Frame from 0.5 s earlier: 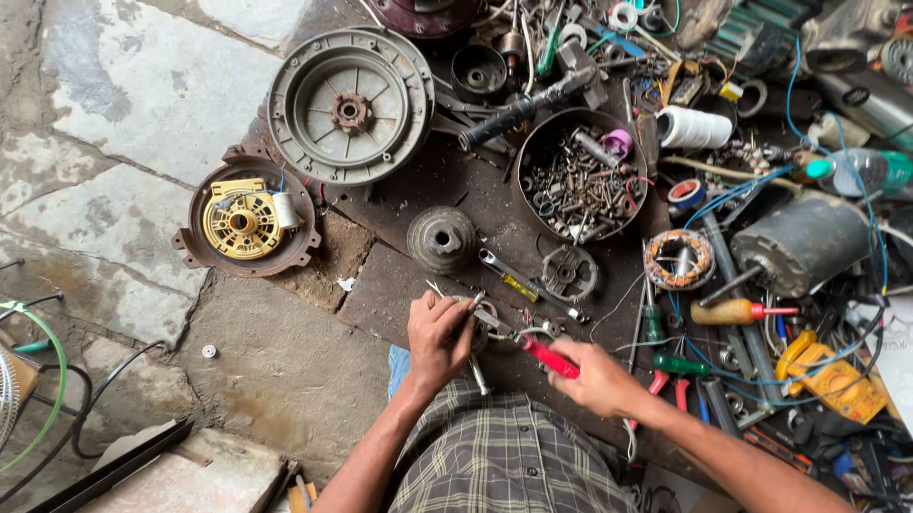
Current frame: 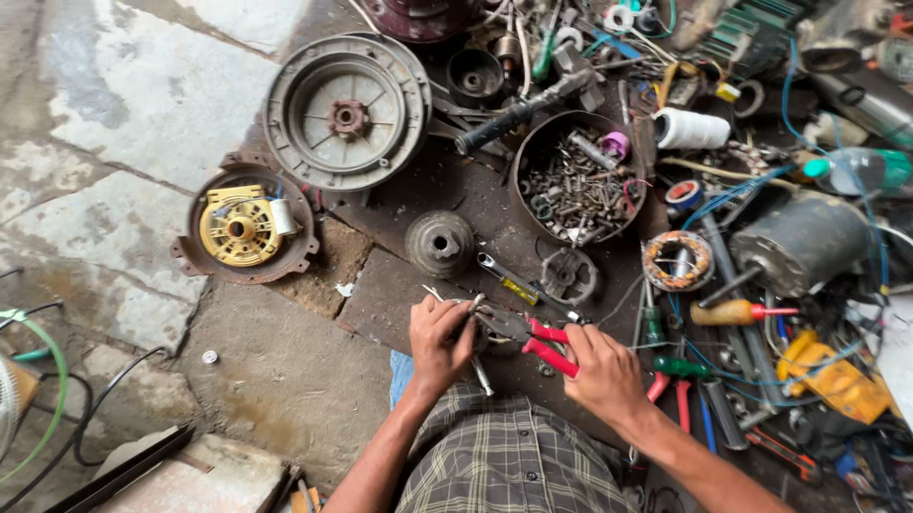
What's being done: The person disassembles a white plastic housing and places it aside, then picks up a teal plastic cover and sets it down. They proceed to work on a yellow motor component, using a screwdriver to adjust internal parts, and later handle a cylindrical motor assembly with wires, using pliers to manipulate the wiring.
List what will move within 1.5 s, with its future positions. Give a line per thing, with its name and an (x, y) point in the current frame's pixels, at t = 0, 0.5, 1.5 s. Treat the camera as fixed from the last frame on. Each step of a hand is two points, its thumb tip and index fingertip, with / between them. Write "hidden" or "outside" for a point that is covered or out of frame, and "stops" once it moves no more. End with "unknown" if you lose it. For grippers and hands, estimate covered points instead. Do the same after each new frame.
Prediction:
red-handled pliers: (529, 335) (542, 349) (547, 348)
right hand: (569, 354)/(571, 340) (571, 393)/(572, 374) (572, 373)/(579, 359)

